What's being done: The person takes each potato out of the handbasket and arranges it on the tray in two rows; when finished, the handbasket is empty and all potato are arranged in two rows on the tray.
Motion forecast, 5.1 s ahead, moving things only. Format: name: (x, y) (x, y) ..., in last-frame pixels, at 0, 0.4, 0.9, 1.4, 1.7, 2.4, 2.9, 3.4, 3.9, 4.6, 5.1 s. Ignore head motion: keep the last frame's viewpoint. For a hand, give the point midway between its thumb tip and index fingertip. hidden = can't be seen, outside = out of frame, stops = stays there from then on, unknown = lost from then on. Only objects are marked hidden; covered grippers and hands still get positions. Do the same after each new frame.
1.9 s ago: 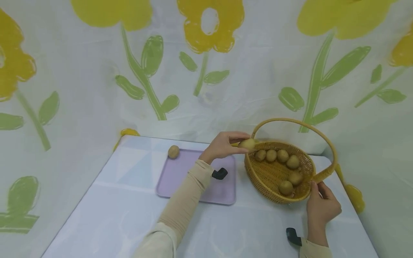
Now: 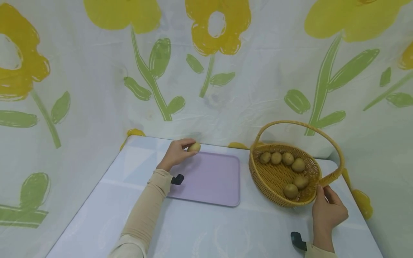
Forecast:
yellow-brown potato: (194, 148) (194, 150) (193, 152) (193, 154) stops
left hand: (195, 147) (195, 150) (194, 153) (195, 155) (195, 155) (195, 153) (195, 147) (201, 144) (218, 140) (250, 145) (272, 151)

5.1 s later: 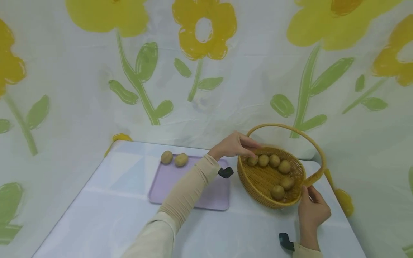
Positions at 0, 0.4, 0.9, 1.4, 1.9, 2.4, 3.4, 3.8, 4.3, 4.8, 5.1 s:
left hand: (259, 153) (268, 157) (280, 161) (288, 167) (290, 171) (291, 173) (281, 186) (282, 186) (281, 188) stops

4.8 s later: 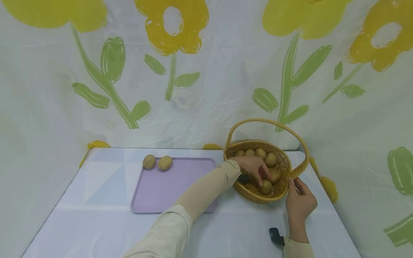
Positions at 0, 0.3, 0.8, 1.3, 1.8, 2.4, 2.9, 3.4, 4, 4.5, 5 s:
yellow-brown potato: (266, 187) (266, 187) (266, 188) (266, 189) (266, 188) (266, 188) (269, 183) (273, 178) (262, 169) (252, 161) (227, 155)
left hand: (267, 185) (267, 185) (266, 186) (267, 186) (267, 186) (267, 186) (271, 182) (273, 176) (261, 166) (250, 159) (224, 152)

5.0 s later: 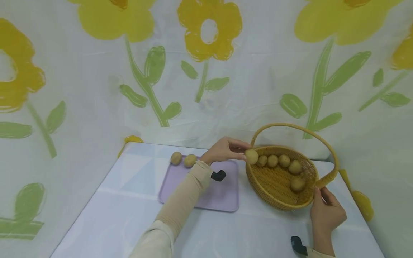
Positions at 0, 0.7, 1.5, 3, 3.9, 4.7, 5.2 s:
yellow-brown potato: (251, 156) (221, 153) (205, 156) (208, 161) (210, 164) stops
left hand: (248, 154) (218, 151) (202, 155) (202, 162) (203, 159) (214, 156) (227, 154)

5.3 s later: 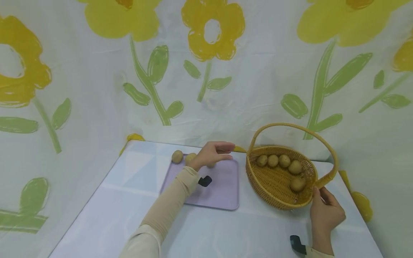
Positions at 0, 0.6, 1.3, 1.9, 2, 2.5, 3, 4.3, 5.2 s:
left hand: (232, 152) (248, 151) (267, 150) (279, 152) (281, 153) (290, 155) (296, 158) (305, 175) (307, 183)

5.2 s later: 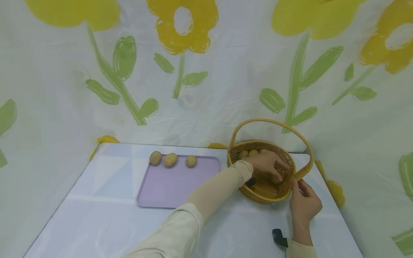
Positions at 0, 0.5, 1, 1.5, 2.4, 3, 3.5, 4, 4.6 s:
yellow-brown potato: (277, 178) (277, 178) (277, 179) (278, 179) (278, 178) (277, 178) (278, 176) (277, 168) (279, 162)
left hand: (286, 177) (285, 179) (284, 179) (283, 181) (282, 181) (281, 181) (282, 178) (281, 169) (281, 162)

